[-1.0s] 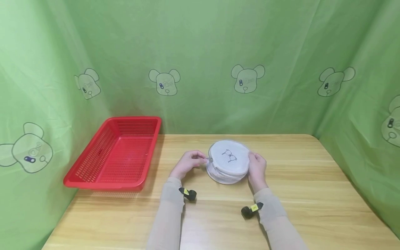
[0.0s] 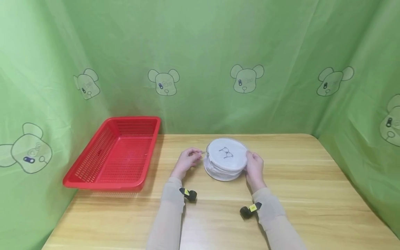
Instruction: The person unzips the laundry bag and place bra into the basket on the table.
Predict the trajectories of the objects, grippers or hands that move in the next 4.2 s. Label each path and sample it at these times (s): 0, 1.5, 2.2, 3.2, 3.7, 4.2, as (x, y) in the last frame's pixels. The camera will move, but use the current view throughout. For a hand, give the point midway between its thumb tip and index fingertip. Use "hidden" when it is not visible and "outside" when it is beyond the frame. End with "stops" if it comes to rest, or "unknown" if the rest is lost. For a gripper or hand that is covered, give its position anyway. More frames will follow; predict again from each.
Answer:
round white mesh laundry bag: (226, 159) (214, 156) stops
left hand: (211, 152) (203, 148) (205, 151) (203, 152) (204, 143) (217, 146)
right hand: (255, 152) (241, 155) stops

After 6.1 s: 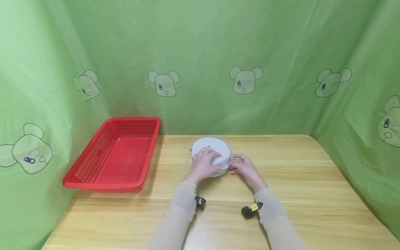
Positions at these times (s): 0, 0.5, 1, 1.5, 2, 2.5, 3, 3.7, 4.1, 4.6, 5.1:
left hand: (230, 160) (228, 158) (226, 154) (222, 150) (218, 145) (212, 140) (206, 138) (200, 136) (196, 135) (190, 136) (184, 137)

